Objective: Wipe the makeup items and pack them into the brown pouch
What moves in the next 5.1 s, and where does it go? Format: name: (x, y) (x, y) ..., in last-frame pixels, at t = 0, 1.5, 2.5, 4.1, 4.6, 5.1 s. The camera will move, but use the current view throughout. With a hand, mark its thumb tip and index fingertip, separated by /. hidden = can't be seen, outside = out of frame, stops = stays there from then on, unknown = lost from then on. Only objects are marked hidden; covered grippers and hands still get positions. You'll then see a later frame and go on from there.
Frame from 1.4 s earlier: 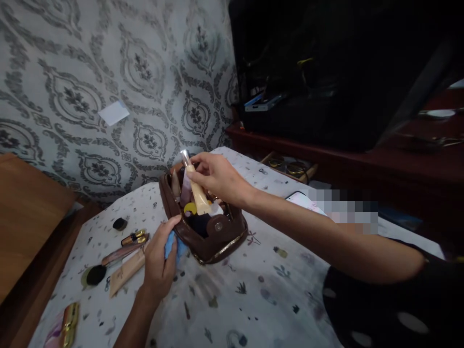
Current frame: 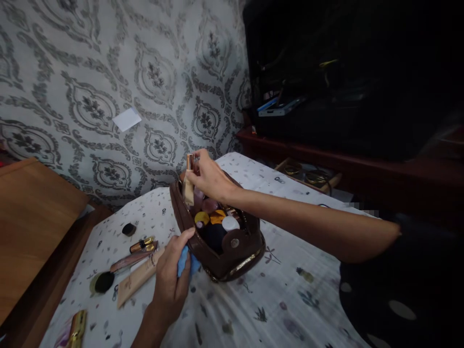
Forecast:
beige tube with silver cap: (189, 182) (186, 188) (190, 195) (193, 202) hidden hidden
right hand: (189, 173)/(189, 158) (187, 180)/(178, 167) (193, 188)/(186, 181) unknown

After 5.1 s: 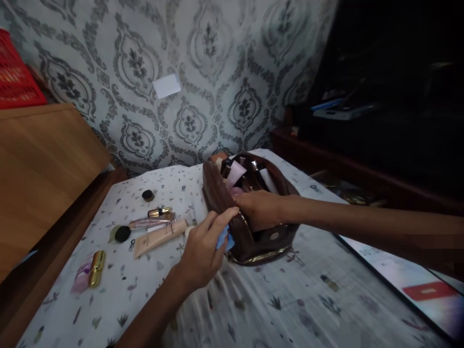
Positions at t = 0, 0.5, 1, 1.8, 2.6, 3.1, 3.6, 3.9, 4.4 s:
beige tube with silver cap: hidden hidden hidden (268, 204) (247, 214) hidden hidden hidden hidden
blue cloth: (225, 239) (225, 239) (225, 238) (227, 239) (224, 239) (219, 241) (211, 234) (215, 235) (200, 254)
left hand: (225, 232)/(237, 210) (224, 232)/(238, 209) (223, 232)/(237, 210) (222, 235)/(236, 210) (222, 236)/(219, 204) (221, 236)/(216, 208) (215, 232)/(218, 214) (220, 224)/(218, 205) (203, 253)/(208, 238)
right hand: (240, 220)/(232, 212) (256, 231)/(240, 215) (230, 176)/(223, 171) (252, 182)/(253, 188) (242, 203)/(236, 202) (241, 208)/(234, 212) (259, 276)/(253, 286) (239, 332)/(238, 339) (207, 308)/(207, 311)

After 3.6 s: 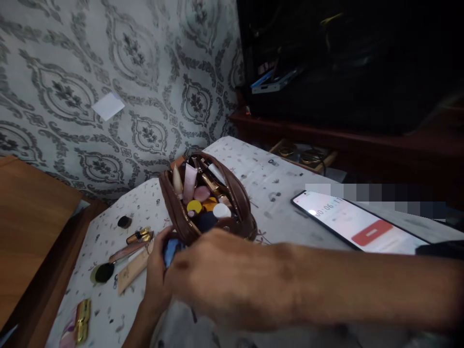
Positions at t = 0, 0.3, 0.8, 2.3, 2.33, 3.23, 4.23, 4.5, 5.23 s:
blue cloth: (172, 250) (177, 249) (175, 270) (146, 291) (146, 290) hidden (143, 293) (146, 288) (158, 223)
green jar with dark lid: (103, 274) (103, 274) (103, 274) (167, 278) (167, 275) (161, 278) (162, 271) (162, 266) (151, 266)
left hand: (176, 246)/(176, 227) (179, 236)/(175, 217) (178, 268)/(181, 250) (148, 271)/(153, 263) (147, 272)/(153, 265) unknown
right hand: (195, 289)/(194, 300) outside (183, 328)/(186, 330) (153, 314)/(146, 272) (153, 312)/(148, 272) (139, 305)/(145, 280) (146, 289)/(160, 276) (148, 286)/(164, 268) (141, 303)/(143, 268)

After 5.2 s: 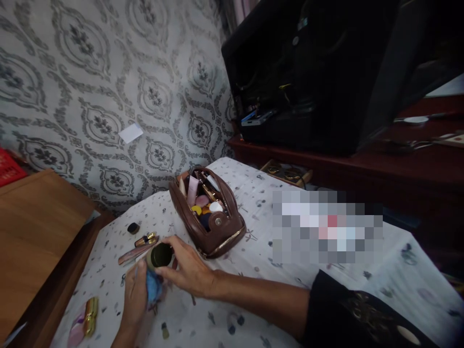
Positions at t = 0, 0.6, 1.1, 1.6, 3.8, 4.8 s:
blue cloth: (169, 217) (178, 179) (180, 183) (181, 186) (178, 188) (177, 189)
green jar with dark lid: (160, 257) (193, 181) (199, 181) hidden hidden hidden
right hand: (155, 272)/(157, 248) (189, 185)/(192, 174) (201, 189)/(198, 180) (199, 194)/(197, 194) unknown

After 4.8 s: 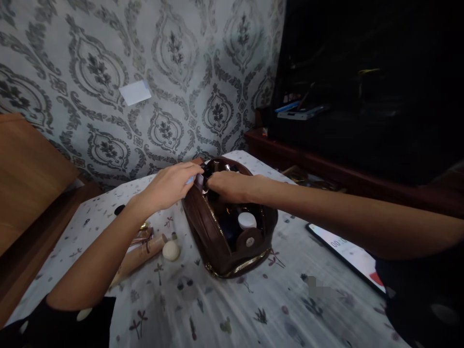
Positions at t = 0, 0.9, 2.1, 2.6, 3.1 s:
left hand: (191, 178)/(203, 172) (192, 178)/(205, 173) (198, 177)/(205, 173) (201, 177)/(206, 172) (204, 177)/(207, 177)
right hand: (219, 196)/(211, 193) (228, 208)/(213, 200) unknown

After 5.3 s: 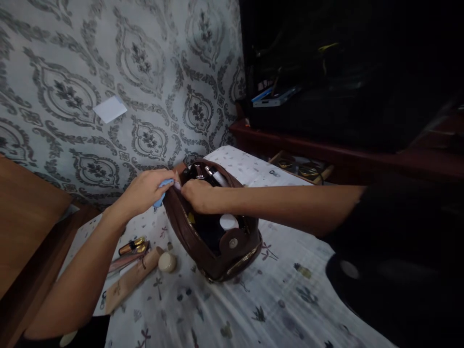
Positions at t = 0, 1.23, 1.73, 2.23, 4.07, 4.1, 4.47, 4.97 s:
blue cloth: (162, 193) (161, 194) (163, 192) (156, 197) (158, 193) (157, 193) (144, 229) (125, 286)
left hand: (172, 182)/(178, 186) (173, 182)/(178, 179) (174, 181)/(180, 179) (169, 184)/(171, 187) (164, 181)/(170, 173) (163, 182)/(168, 173) (149, 211)/(155, 203) (130, 273)/(139, 259)

